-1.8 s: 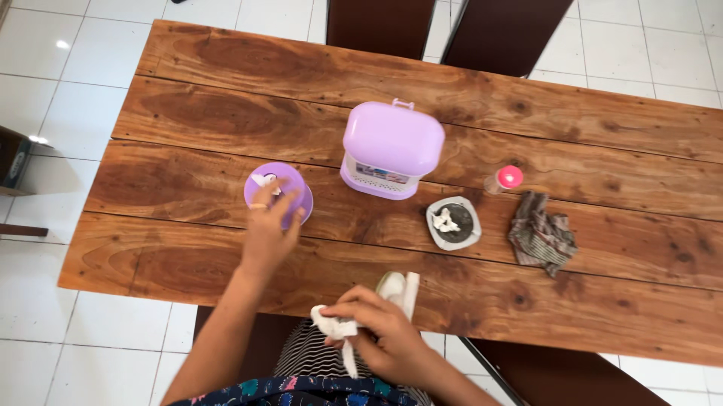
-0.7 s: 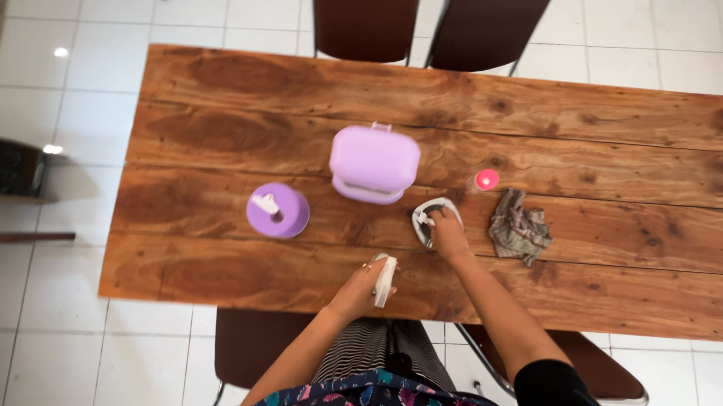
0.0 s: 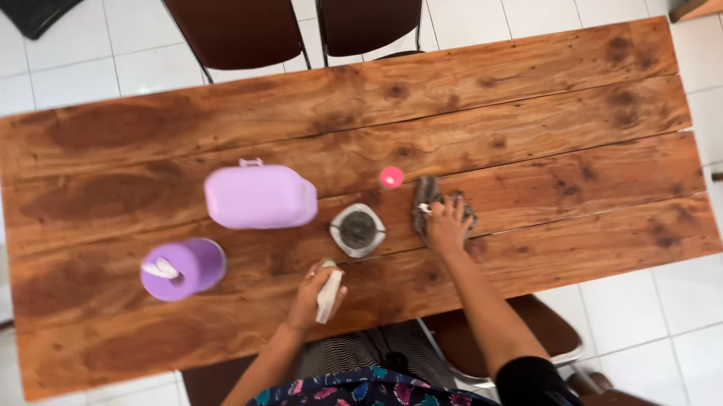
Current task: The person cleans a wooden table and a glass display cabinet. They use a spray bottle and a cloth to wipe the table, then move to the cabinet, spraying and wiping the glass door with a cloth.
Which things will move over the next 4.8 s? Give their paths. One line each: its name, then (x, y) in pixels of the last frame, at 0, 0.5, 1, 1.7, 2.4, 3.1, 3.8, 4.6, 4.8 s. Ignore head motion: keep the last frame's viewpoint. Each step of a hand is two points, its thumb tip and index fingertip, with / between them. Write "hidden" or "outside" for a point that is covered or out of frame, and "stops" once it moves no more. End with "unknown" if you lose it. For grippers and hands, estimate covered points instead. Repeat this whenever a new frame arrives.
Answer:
white spray bottle: (329, 292) (381, 296) (409, 275) (639, 232) (685, 201) outside outside outside outside
gray-brown striped cloth: (438, 212) (466, 210) (482, 220) (629, 202) (658, 177) (632, 183) outside outside outside
crumpled white tissue: (425, 209) (457, 206) (468, 210) (601, 195) (623, 172) (592, 182) (673, 129) outside outside
left hand: (344, 284)/(339, 270) (390, 278)/(379, 259) (411, 260)/(398, 248) (611, 231)/(600, 218) (637, 208)/(629, 192) (675, 194)/(667, 176) (722, 155)/(715, 147) outside outside
right hand: (427, 213)/(433, 204) (457, 212)/(467, 206) (467, 208)/(477, 200) (603, 199)/(612, 196) (625, 177)/(632, 179) (597, 188)/(603, 182) outside outside outside

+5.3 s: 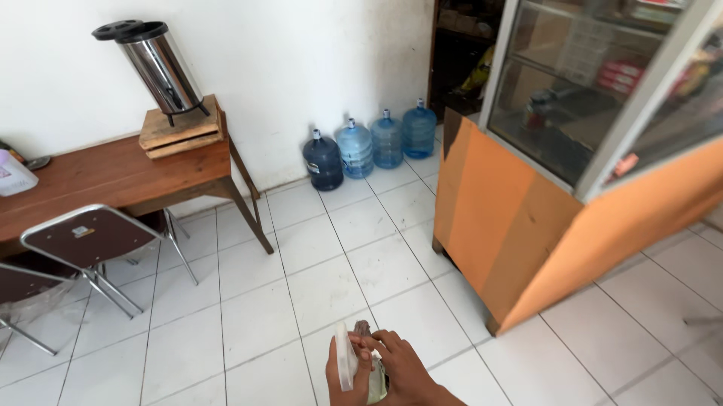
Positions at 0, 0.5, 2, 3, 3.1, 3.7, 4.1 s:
white spray bottle: (356, 365) (355, 245) (440, 90) (549, 31) (554, 29) (592, 36) (630, 94)
gray-brown striped cloth: (366, 344) (368, 247) (467, 120) (499, 155) (504, 152) outside (660, 127)
crumpled white tissue: (375, 355) (375, 257) (473, 119) (499, 156) (505, 153) outside (640, 128)
left hand: (368, 347)/(360, 341) (358, 240)/(350, 227) (444, 111)/(445, 112) (553, 72)/(556, 77) (555, 71)/(560, 76) (598, 78)/(599, 82) (634, 130)/(635, 132)
right hand: (364, 403)/(360, 339) (367, 277)/(363, 246) (469, 121)/(480, 112) (499, 156)/(515, 156) (502, 153)/(518, 153) outside (656, 130)/(680, 119)

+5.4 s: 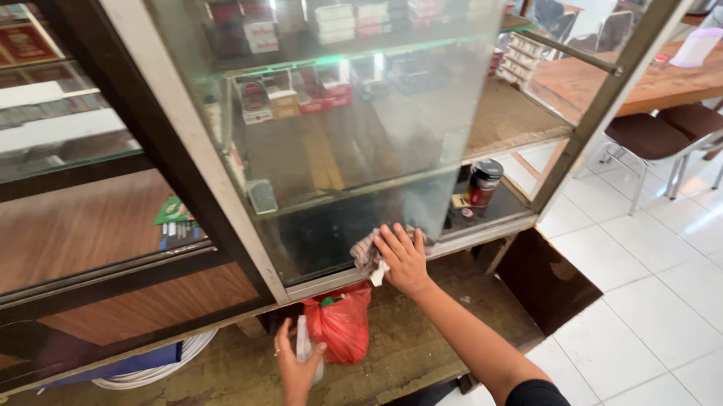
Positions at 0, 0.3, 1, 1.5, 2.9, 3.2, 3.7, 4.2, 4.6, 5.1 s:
white spray bottle: (306, 346) outside stops
gray-brown striped cloth: (378, 250) (418, 136) (419, 116) (391, 260) (279, 244) (246, 162) (244, 121) (339, 315) (216, 196) (320, 296)
crumpled white tissue: (380, 273) (422, 162) (437, 151) (418, 269) (418, 325) (419, 331) (431, 346) (442, 341) (423, 352) (426, 339)
left hand: (324, 343)/(287, 319) (310, 340)/(277, 318) (313, 321)/(286, 305) (367, 326)/(345, 298) (347, 253)/(376, 234) (372, 152)/(355, 81) (362, 136)/(375, 74) (381, 316)/(404, 305) (301, 184)/(291, 141) (369, 290)/(394, 273)
right hand: (375, 255)/(373, 233) (407, 157)/(433, 126) (412, 137)/(434, 100) (408, 264)/(408, 251) (408, 299)/(403, 306) (399, 303)/(393, 311) (422, 320)/(419, 330) (451, 321)/(440, 337) (425, 342)/(409, 344) (428, 347)/(431, 336)

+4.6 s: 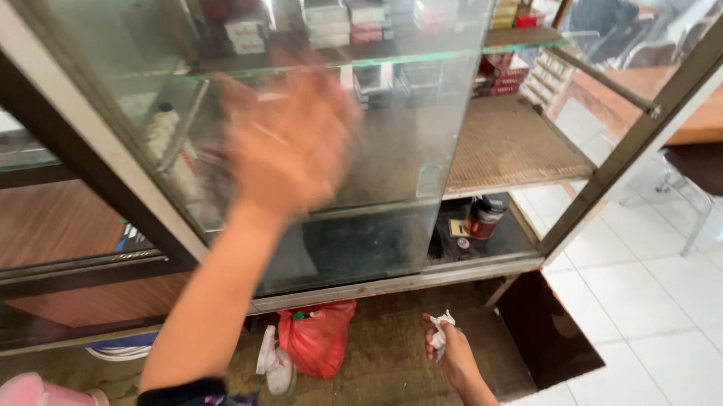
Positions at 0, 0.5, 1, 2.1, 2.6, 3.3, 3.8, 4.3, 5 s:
white spray bottle: (276, 363) (276, 363) (276, 363) (276, 363) (276, 363) outside outside outside outside
gray-brown striped cloth: (254, 152) (346, 263) (238, 141) (465, 260) (291, 313) (425, 287) (426, 302) (440, 291) (371, 272)
crumpled white tissue: (441, 333) (447, 321) (460, 381) stops
left hand: (339, 149)/(333, 103) (395, 265)/(422, 251) (287, 133)/(265, 97) (352, 353)/(370, 299) outside (299, 388)/(288, 372) outside (298, 405)/(300, 395) (276, 387)/(282, 377)
right hand: (445, 324)/(428, 322) (446, 328)/(451, 319) (436, 337)/(461, 311) (443, 274)/(501, 230) (273, 332)/(239, 311) (396, 292)/(394, 269) (406, 313)/(401, 297) (425, 303)/(438, 283) (348, 274)/(337, 255)

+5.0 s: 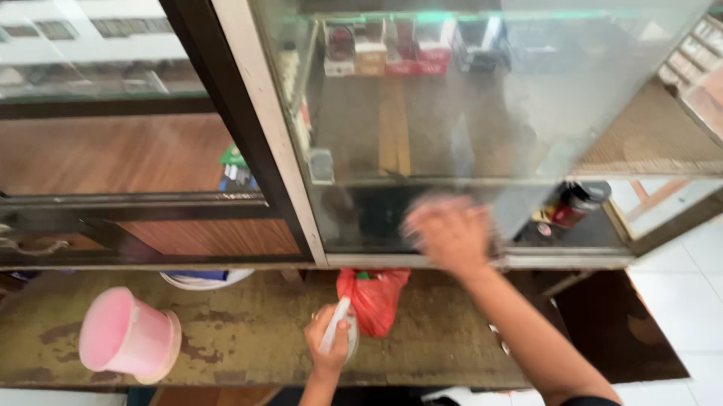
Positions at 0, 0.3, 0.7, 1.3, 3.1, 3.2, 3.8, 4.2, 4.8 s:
white spray bottle: (341, 328) (332, 338) (323, 326) (320, 323) hidden hidden hidden hidden hidden
gray-brown striped cloth: (450, 229) (389, 202) (389, 135) (522, 25) hidden hidden hidden hidden hidden
left hand: (345, 320)/(348, 315) (331, 322)/(337, 317) (341, 318)/(331, 312) (346, 321)/(322, 299) unknown
right hand: (424, 228)/(419, 208) (364, 208)/(353, 181) (353, 163)/(359, 117) (444, 30)/outside outside outside outside outside outside

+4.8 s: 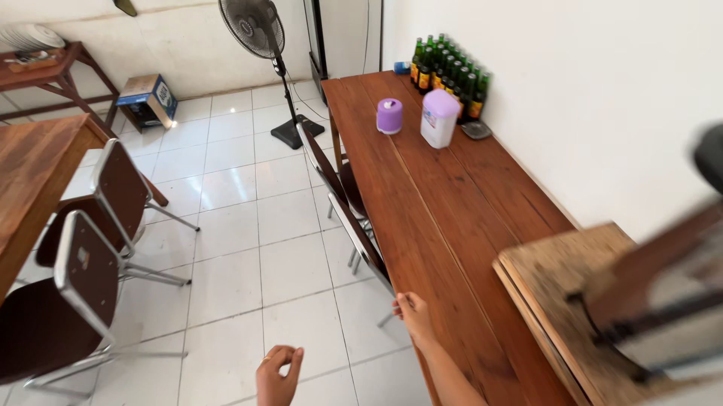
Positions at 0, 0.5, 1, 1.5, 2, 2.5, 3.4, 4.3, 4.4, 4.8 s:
blue Crown container: (402, 68) (402, 68) (402, 68) (402, 68) (402, 68) (408, 77) (326, 64) (292, 224) (298, 242) (325, 298)
left hand: (299, 349)/(296, 362) (262, 209)/(259, 217) (295, 131)/(292, 132) (354, 109)/(349, 112) (397, 112)/(397, 96) (410, 113)/(413, 99) (351, 88)/(355, 94) (358, 283)/(345, 290) (364, 307)/(351, 314) (383, 374)/(363, 368)
right hand: (398, 289)/(394, 297) (363, 200)/(365, 199) (355, 164)/(363, 158) (360, 139)/(373, 132) (371, 138)/(388, 136) (373, 141)/(390, 140) (351, 122)/(360, 131) (284, 263)/(284, 288) (289, 278)/(288, 300) (307, 328)/(315, 345)

